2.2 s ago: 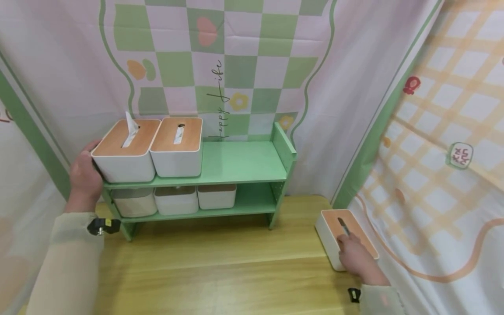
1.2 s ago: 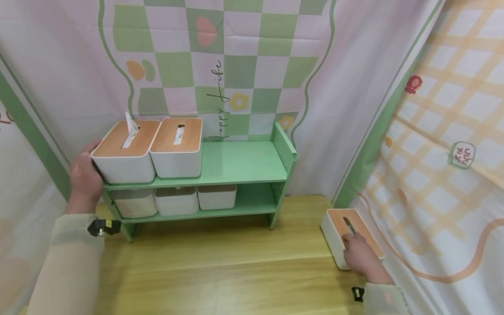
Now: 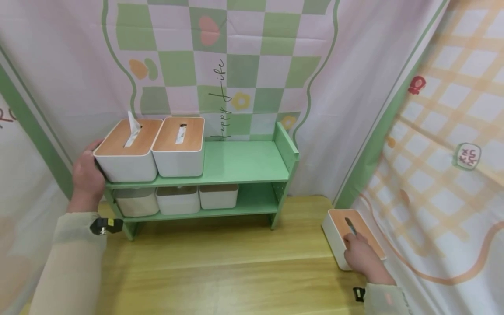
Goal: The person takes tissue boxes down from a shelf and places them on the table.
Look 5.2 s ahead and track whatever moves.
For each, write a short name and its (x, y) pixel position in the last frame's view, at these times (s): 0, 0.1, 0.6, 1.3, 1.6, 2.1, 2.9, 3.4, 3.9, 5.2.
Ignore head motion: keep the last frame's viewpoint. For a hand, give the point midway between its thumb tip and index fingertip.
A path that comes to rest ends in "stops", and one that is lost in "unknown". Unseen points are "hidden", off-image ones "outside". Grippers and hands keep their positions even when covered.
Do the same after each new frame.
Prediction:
white tissue box with wooden lid, flat tissue: (180, 146) (180, 146) (180, 146) (180, 146) (180, 146) (180, 146) (180, 146) (180, 146) (179, 146) (203, 148)
right hand: (356, 243) (357, 243) (357, 244) (338, 233) (323, 226) (297, 208) (234, 176) (213, 164) (197, 156) (211, 156)

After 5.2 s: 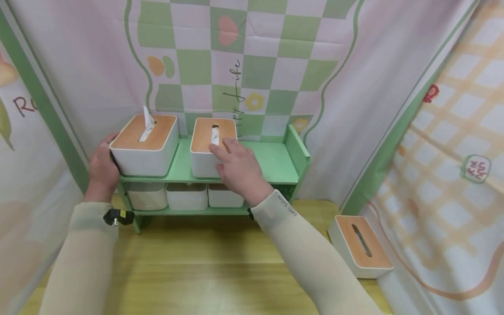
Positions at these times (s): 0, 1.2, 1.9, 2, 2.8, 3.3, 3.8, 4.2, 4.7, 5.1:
white tissue box with wooden lid, flat tissue: (214, 146) (244, 148) (252, 149) (252, 149) (259, 155) (260, 157) stops
right hand: (224, 155) (254, 158) (261, 158) (259, 158) (264, 163) (268, 167) (275, 164) (292, 160) (294, 166) (293, 165)

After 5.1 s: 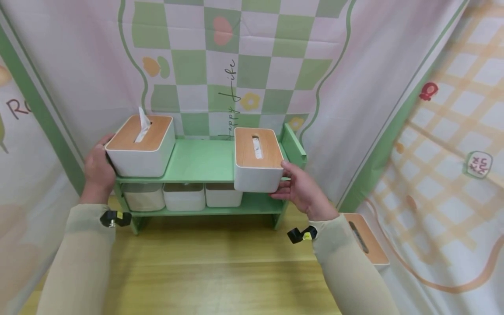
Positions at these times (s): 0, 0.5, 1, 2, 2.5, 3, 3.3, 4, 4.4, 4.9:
white tissue box with wooden lid, flat tissue: (257, 158) (258, 161) (258, 165) (259, 167) (258, 171) (260, 176) (263, 181) (273, 195) (277, 203) (285, 207)
right hand: (289, 164) (290, 161) (288, 165) (287, 166) (288, 170) (291, 174) (295, 177) (304, 190) (309, 198) (316, 204)

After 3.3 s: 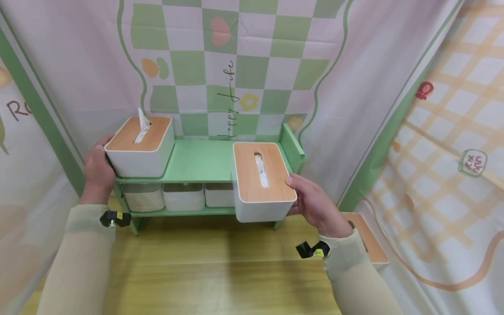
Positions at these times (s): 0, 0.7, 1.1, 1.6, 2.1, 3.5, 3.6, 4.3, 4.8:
white tissue box with wooden lid, flat tissue: (262, 180) (272, 194) (276, 202) (284, 206) (291, 208) (310, 233) (310, 237) (309, 254) (309, 257)
right hand: (293, 176) (303, 190) (307, 197) (314, 202) (321, 207) (342, 230) (340, 237) (336, 254) (336, 259)

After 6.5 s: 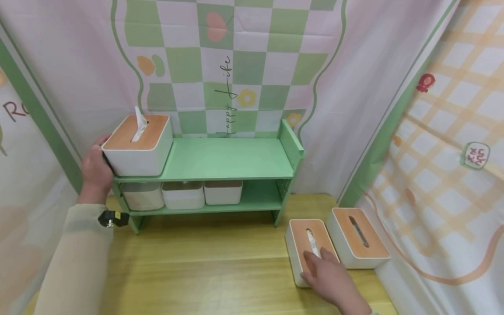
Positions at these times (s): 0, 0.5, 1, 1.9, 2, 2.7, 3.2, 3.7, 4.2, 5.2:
white tissue box with wooden lid, flat tissue: (311, 251) (314, 245) (320, 238) (323, 236) (323, 237) (313, 245) stops
right hand: (313, 263) (317, 255) (321, 246) (325, 243) (325, 243) (323, 185) (312, 144) (308, 139) stops

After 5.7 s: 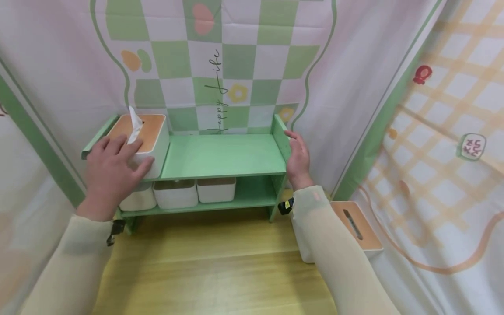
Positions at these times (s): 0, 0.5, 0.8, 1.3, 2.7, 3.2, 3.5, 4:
white tissue box with wooden lid, tissue sticking up: (138, 144) (161, 150) (169, 151) (174, 152) (174, 156) (174, 158) (172, 160) (176, 164)
left hand: (157, 149) (183, 157) (193, 159) (156, 144) (158, 157) (159, 157) (159, 156) (165, 160)

